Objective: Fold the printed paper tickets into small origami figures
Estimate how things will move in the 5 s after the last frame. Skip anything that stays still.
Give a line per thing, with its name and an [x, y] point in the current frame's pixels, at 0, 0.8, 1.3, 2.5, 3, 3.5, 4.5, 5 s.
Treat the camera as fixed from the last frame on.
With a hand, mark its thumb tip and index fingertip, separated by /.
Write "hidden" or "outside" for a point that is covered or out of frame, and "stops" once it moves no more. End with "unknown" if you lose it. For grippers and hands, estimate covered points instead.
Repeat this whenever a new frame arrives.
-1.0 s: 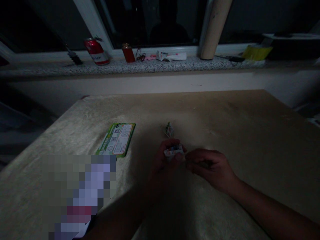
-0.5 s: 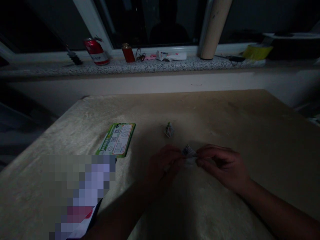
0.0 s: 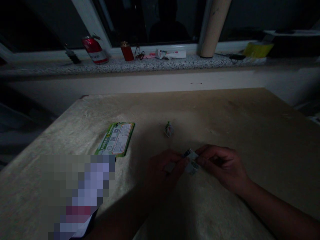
left hand: [185, 160]/[186, 165] [184, 158]/[180, 164] [189, 157]/[186, 156] [185, 159]/[187, 162] [181, 157]/[184, 158] [183, 158]/[185, 159] [181, 155]/[183, 158] [184, 157]/[184, 159]
right hand: [198, 161]/[200, 166] [194, 160]/[200, 165] [191, 161]/[197, 167] [191, 164]/[193, 168] [190, 166]/[191, 158] [190, 161]/[191, 161] [192, 160]/[193, 159] [188, 162]/[184, 166]

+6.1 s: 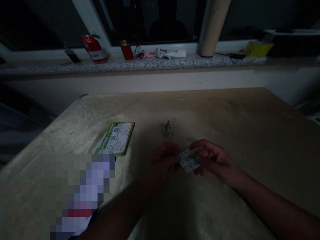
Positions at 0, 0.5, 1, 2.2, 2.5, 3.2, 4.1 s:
small printed paper ticket: [190, 159] [192, 163] [198, 161] [195, 186] [199, 192] [191, 169] [186, 167]
left hand: [182, 157]/[178, 154] [182, 160]/[182, 157] [192, 171]/[189, 179] [195, 183]/[179, 191] [198, 184]/[181, 194] [188, 168]/[183, 179] [181, 164]/[178, 168]
right hand: [197, 158]/[191, 152] [189, 167]/[186, 165] [191, 172]/[196, 176] [193, 172]/[195, 178] [201, 181]/[201, 185] unknown

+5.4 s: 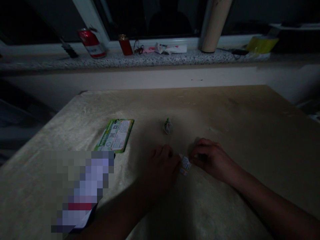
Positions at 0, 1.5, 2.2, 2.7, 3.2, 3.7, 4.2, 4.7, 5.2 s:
left hand: [179, 163]/[178, 163] [184, 172]/[181, 168] [179, 167]/[179, 164] [172, 164]/[179, 162] [171, 164]/[179, 162] [175, 163]/[178, 160] [179, 163]/[183, 158] [179, 164]/[182, 163] [188, 172]/[182, 165]
right hand: [191, 159]/[191, 160] [192, 160]/[193, 161] [186, 172]/[190, 160] [190, 161]/[190, 161] [193, 156]/[193, 160] [192, 156]/[195, 159] [188, 154]/[194, 158] [189, 161]/[195, 161] [191, 167]/[194, 161]

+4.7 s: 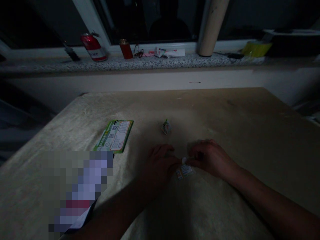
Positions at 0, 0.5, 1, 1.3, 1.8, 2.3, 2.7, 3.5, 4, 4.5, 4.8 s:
small printed paper ticket: [185, 169] [185, 165] [184, 167] [185, 165] [188, 165] [187, 168] [188, 169] [184, 166] [184, 161] [184, 154] [186, 156]
left hand: [178, 164]/[180, 163] [187, 173]/[181, 166] [188, 178]/[179, 164] [189, 179]/[181, 165] [184, 163]/[181, 168] [182, 164]/[181, 169] [181, 169]/[182, 176] [182, 160]/[181, 165] [184, 159]/[185, 168] [182, 156]/[184, 170] [183, 159]/[184, 173]
right hand: [187, 162]/[193, 161] [189, 168]/[192, 162] [190, 168]/[189, 158] [188, 170]/[186, 161] [187, 162]/[192, 166] [188, 162]/[193, 170] [186, 162]/[194, 175] [189, 160]/[187, 167] [189, 158]/[188, 165] [184, 164]/[189, 174] [185, 162]/[190, 176]

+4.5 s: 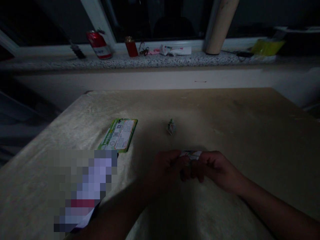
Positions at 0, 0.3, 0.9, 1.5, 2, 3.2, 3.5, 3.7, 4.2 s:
small printed paper ticket: [190, 155] [193, 158] [190, 157] [189, 162] [192, 161] [186, 166] stops
left hand: [189, 157]/[190, 171] [190, 160]/[190, 174] [194, 163]/[193, 170] [181, 162]/[191, 151] [188, 159]/[187, 169] [185, 156]/[190, 160] [189, 155]/[191, 162] [189, 155]/[191, 160] [189, 156]/[191, 158]
right hand: [191, 165]/[195, 176] [192, 164]/[196, 178] [192, 167]/[197, 177] [193, 165]/[190, 159] [191, 165]/[191, 169] [195, 176]/[188, 154] [191, 177]/[184, 172] [191, 179]/[183, 173] [190, 181]/[188, 177]

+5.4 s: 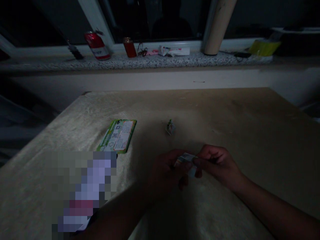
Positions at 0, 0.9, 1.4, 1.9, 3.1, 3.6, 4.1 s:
small printed paper ticket: [187, 163] [192, 159] [192, 159] [190, 160] [187, 163] stops
left hand: [192, 162]/[193, 162] [184, 155]/[189, 147] [194, 171]/[190, 155] [191, 175]/[186, 156] [181, 165]/[180, 166] [180, 159]/[179, 161] [180, 158]/[178, 160]
right hand: [195, 161]/[198, 165] [200, 156]/[205, 161] [199, 155]/[203, 162] [198, 154]/[199, 163] [193, 166]/[194, 167] [191, 161]/[194, 163] [191, 157]/[195, 162]

